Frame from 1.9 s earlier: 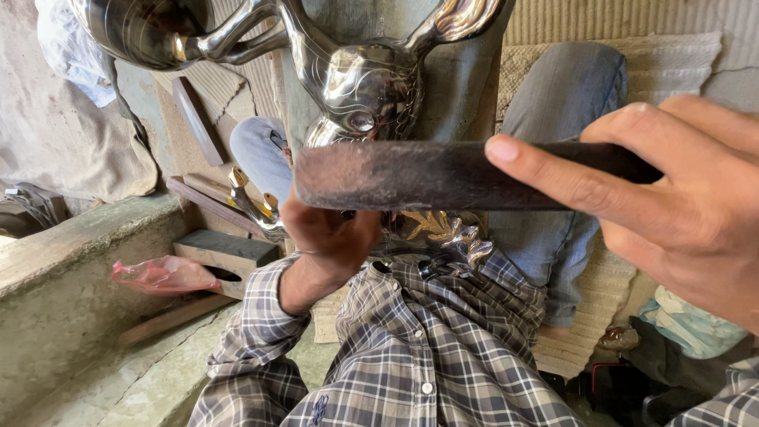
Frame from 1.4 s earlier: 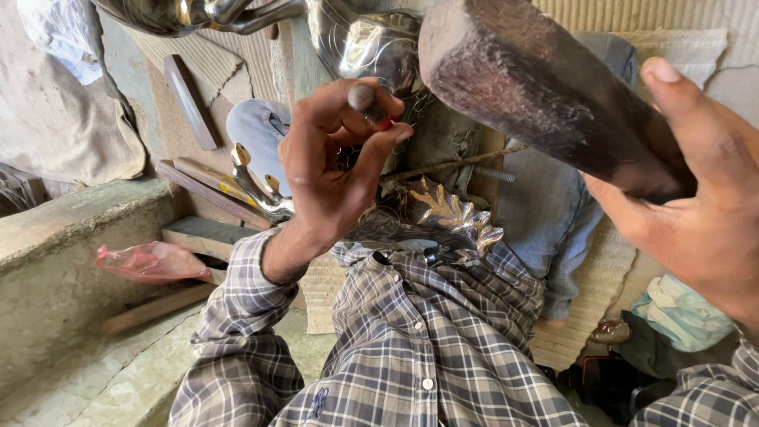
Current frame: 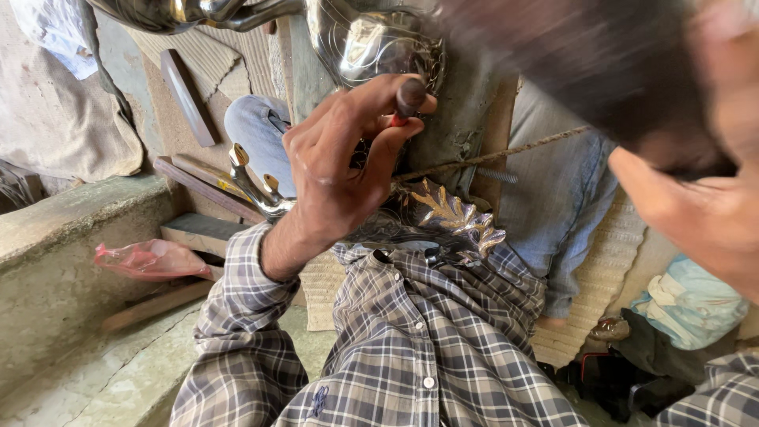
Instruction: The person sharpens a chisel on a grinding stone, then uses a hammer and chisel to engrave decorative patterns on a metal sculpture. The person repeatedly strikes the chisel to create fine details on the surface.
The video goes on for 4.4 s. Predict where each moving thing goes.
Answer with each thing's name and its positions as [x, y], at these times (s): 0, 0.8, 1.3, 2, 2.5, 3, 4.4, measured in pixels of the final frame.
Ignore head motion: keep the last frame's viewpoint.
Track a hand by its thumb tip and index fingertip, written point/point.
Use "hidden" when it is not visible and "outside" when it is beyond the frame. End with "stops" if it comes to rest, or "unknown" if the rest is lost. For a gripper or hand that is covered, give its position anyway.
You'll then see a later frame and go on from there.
dark wooden mallet bar: [605, 65] [514, 100] [525, 133] [541, 106] [518, 129] [556, 101] [670, 159]
steel chisel with red band: [406, 104] hidden hidden [356, 110] hidden hidden [491, 111]
left hand: [406, 122]/[398, 94] [398, 143]/[363, 132] [400, 142]/[369, 127] [387, 125]/[329, 100] [387, 141]/[337, 110] [403, 127]/[392, 91] [453, 116]/[508, 87]
right hand: [622, 143]/[593, 72] [658, 154]/[609, 95] [653, 161]/[602, 101] [663, 148]/[598, 105] [633, 173]/[590, 128] [664, 159]/[616, 96] [566, 200]/[664, 170]

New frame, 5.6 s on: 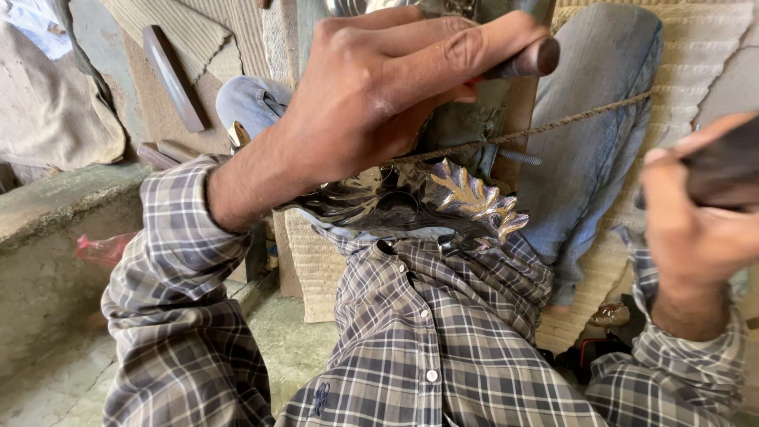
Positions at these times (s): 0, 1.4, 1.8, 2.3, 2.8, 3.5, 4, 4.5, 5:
dark wooden mallet bar: [717, 166] [643, 51] [586, 71] [696, 91] [675, 103] [591, 149] [661, 207] [675, 168] [626, 110]
steel chisel with red band: [508, 66] [437, 67] [463, 63] [494, 59] [539, 81] [527, 123] [542, 113] [553, 104] [550, 84]
left hand: [465, 87]/[530, 33] [452, 75]/[427, 25] [454, 83]/[438, 56] [450, 78]/[488, 38] [494, 98]/[560, 57] [519, 131]/[575, 112] [509, 121]/[578, 107] [507, 71]/[588, 84] [463, 73]/[567, 51]
right hand: [650, 155]/[742, 116] [701, 109]/[697, 55] [709, 130]/[690, 85] [668, 141]/[692, 89] [618, 167]/[705, 116] [560, 195]/[655, 171] [568, 206]/[697, 211] [573, 194]/[696, 187] [616, 169]/[730, 144]

